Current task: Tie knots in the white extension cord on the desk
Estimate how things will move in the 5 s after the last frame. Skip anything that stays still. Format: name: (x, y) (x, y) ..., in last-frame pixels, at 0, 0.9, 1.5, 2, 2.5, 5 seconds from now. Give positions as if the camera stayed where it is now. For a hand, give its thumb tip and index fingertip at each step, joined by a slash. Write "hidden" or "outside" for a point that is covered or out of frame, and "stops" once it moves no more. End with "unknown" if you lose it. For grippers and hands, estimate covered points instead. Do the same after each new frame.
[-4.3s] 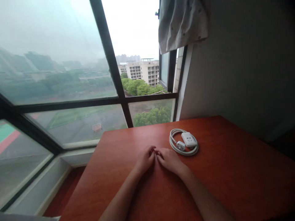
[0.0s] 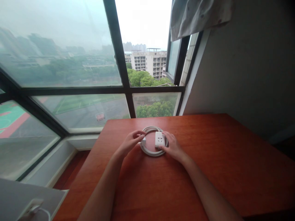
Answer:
white extension cord: (155, 141) (155, 142) (155, 142) (155, 142) (157, 142) (169, 132)
left hand: (145, 136)/(146, 135) (142, 140)/(143, 136) (141, 142)/(141, 138) (142, 142)/(140, 138) (146, 140)/(145, 138) unknown
right hand: (160, 147)/(161, 133) (161, 147)/(164, 133) (163, 146)/(164, 130) (163, 142)/(166, 132) (162, 144)/(164, 136) (226, 124)/(215, 123)

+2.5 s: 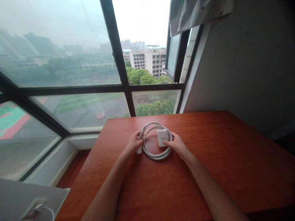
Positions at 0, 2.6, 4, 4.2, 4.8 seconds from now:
white extension cord: (157, 141) (169, 130) (178, 144) (173, 142) (171, 139)
right hand: (162, 142)/(164, 134) (227, 121)/(216, 120) (183, 137)/(186, 131) (178, 140)/(182, 135) (174, 145)/(174, 138)

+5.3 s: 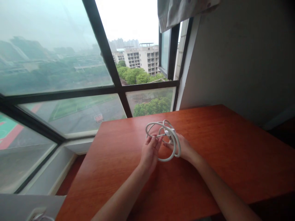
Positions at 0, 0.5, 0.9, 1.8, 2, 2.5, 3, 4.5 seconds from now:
white extension cord: (165, 139) (171, 144) (172, 144) (154, 142) (153, 142) (153, 141) (153, 142) (139, 144)
left hand: (156, 136)/(154, 136) (164, 142)/(164, 138) (167, 144)/(166, 139) (136, 135)/(137, 133) (137, 136)/(139, 134) (138, 136)/(138, 131) (133, 140)/(136, 129) (109, 122)/(116, 125)
right hand: (166, 143)/(167, 138) (167, 135)/(167, 138) (169, 135)/(169, 136) (213, 125)/(218, 126) (199, 125)/(201, 125) (190, 127)/(189, 124) (188, 129)/(189, 130) (149, 149)/(146, 139)

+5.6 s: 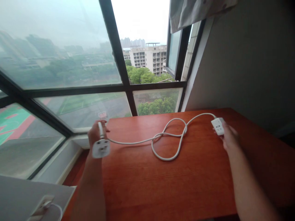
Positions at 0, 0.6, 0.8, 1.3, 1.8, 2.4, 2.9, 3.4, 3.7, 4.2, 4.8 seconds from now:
right hand: (222, 123)/(220, 123) (212, 128)/(215, 123) (204, 126)/(203, 119) (187, 131)/(183, 129) (182, 135)/(178, 135) (203, 126)/(202, 126) (206, 127)/(202, 125) (203, 123)/(213, 111) (206, 122)/(218, 108) (188, 118)/(179, 109) (170, 117)/(166, 108)

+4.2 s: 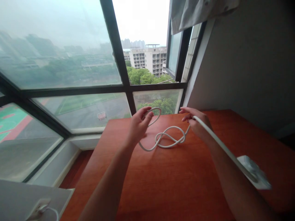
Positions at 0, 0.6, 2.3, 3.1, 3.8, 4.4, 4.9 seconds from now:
white extension cord: (169, 136) (168, 139) (166, 138) (167, 139) (172, 140) (173, 141) (172, 143)
left hand: (154, 114)/(153, 109) (170, 125)/(166, 131) (155, 115)/(156, 113) (156, 114)/(157, 116) (159, 126)/(156, 116) (167, 122)/(166, 120) (164, 130)/(159, 138)
right hand: (189, 120)/(180, 110) (171, 119)/(166, 109) (181, 154)/(181, 139) (164, 148)/(167, 142) (183, 145)/(175, 146) (182, 147)/(179, 152) (195, 148)/(188, 138)

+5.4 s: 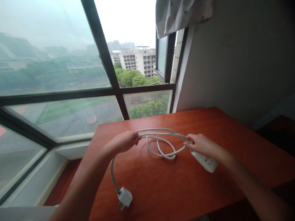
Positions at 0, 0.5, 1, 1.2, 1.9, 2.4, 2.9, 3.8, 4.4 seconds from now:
white extension cord: (162, 142) (159, 143) (157, 144) (155, 146) (153, 138) (155, 142) (158, 137) (153, 141) (152, 139)

